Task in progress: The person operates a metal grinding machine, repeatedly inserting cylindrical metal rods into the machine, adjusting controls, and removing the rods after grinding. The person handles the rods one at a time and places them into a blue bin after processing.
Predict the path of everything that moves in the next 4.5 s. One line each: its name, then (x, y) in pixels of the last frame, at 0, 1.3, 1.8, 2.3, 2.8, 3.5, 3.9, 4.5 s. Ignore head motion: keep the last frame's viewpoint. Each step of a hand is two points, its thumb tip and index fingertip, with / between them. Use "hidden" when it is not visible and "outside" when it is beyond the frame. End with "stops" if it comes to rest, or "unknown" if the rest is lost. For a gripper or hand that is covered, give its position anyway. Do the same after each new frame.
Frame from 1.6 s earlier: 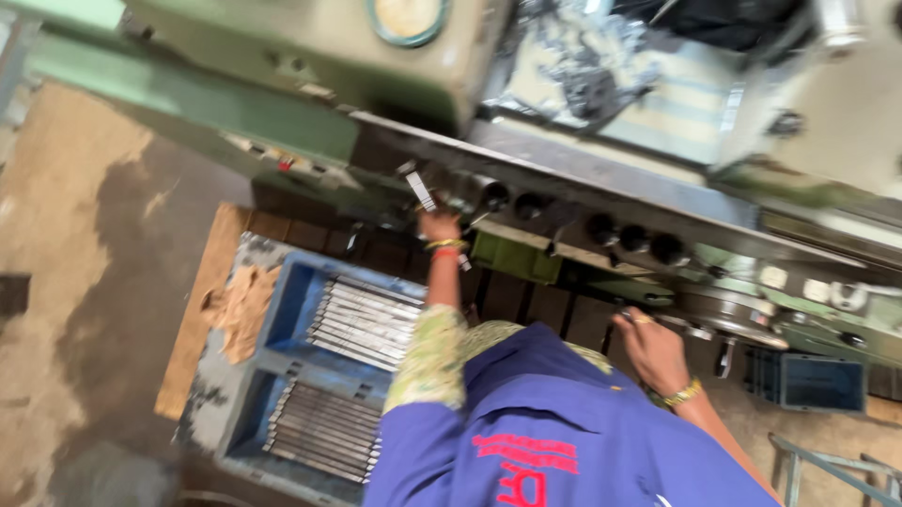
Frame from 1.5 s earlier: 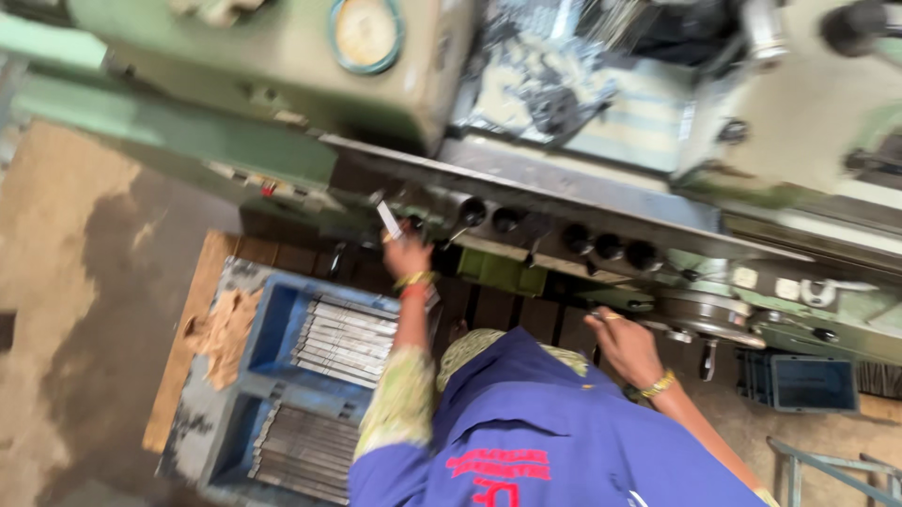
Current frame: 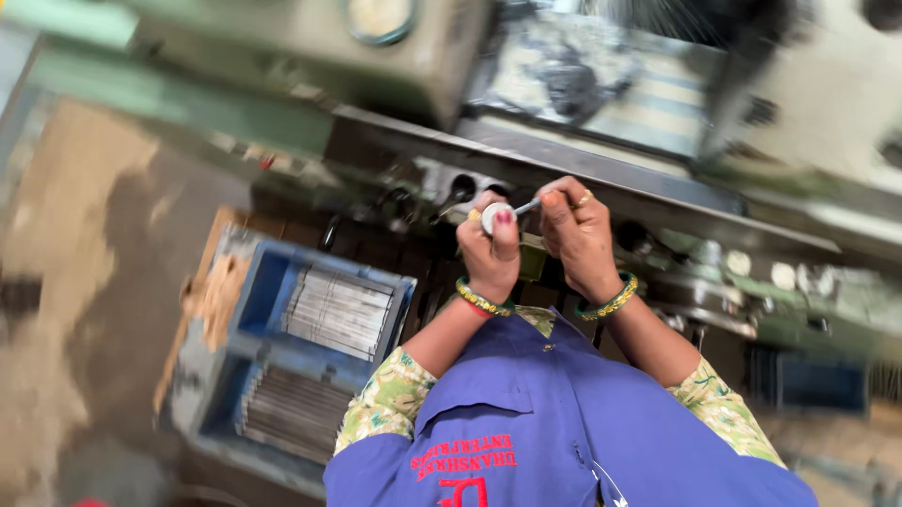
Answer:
dark unground steel rod: hidden (249, 465) (249, 465) (241, 446) (355, 277) (460, 319) (536, 291) (583, 291)
round metal clamp collar with screw: (498, 218) (403, 273) (400, 273) (391, 285) (409, 248) (509, 254) (555, 270) (598, 271)
small dark metal wrench: (530, 206) (429, 273) (424, 272) (417, 284) (448, 252) (551, 280) (598, 292) (639, 299)
left hand: (505, 210)/(510, 218) (257, 298)/(278, 292) (234, 357)/(225, 350) (230, 392)/(209, 390) (366, 267)/(374, 243) (493, 262)/(513, 232) (543, 277)/(557, 258) (588, 277)/(609, 259)
right hand: (551, 197)/(544, 207) (419, 275)/(422, 268) (415, 275)/(419, 267) (409, 288)/(410, 278) (435, 254)/(441, 243) (533, 278)/(549, 266) (610, 305)/(593, 280) (649, 311)/(629, 291)

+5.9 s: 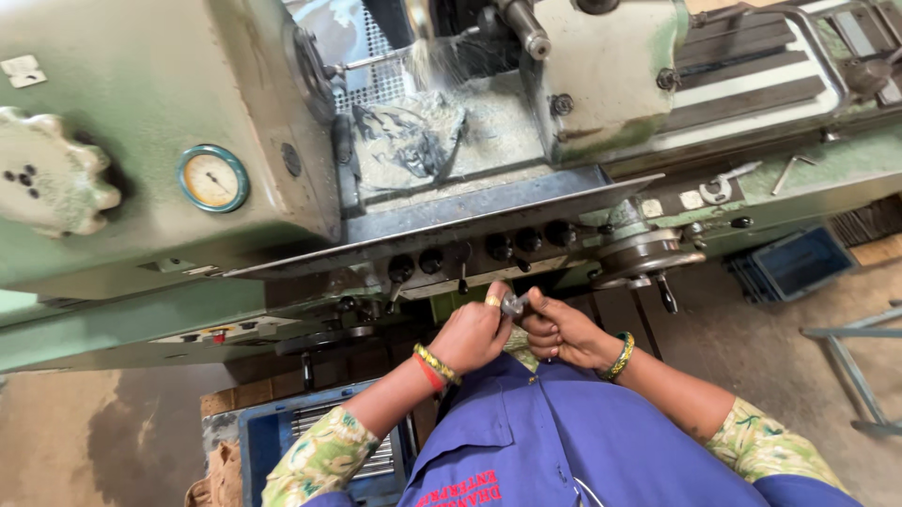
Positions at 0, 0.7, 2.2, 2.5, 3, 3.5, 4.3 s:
dark unground steel rod: (503, 318) (487, 315) (332, 239) (338, 244) (359, 248) (362, 250) (363, 255)
round metal clamp collar with screw: (512, 304) (516, 286) (334, 199) (342, 215) (369, 227) (370, 229) (372, 233)
small dark metal wrench: (531, 299) (541, 282) (553, 187) stops
left hand: (510, 319)/(504, 294) (495, 322)/(484, 325) (338, 235)/(329, 227) (345, 244)/(334, 232) (359, 261)/(353, 232) (357, 266)/(353, 232) (356, 273)/(354, 230)
right hand: (539, 288)/(538, 317) (551, 275)/(533, 297) (552, 195)/(544, 179) (552, 196)/(545, 179) (545, 194)/(538, 180) stops

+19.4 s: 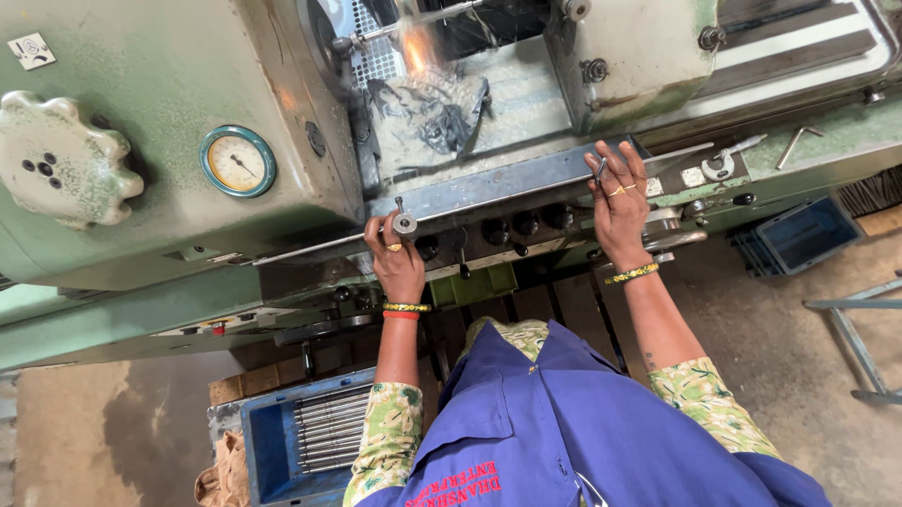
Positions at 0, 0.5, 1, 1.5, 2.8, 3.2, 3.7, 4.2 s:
dark unground steel rod: (400, 244) (399, 245) (403, 246) (404, 247) (405, 248) (402, 247) (401, 248) (376, 268)
round metal clamp collar with screw: (404, 224) (405, 224) (408, 225) (411, 228) (411, 229) (408, 226) (405, 228) (371, 247)
left hand: (404, 238)/(395, 212) (401, 242)/(396, 212) (404, 242)/(399, 212) (403, 241)/(402, 211) (401, 242)/(402, 210) (401, 241)/(400, 209) (404, 238)/(396, 211) (387, 241)/(368, 226)

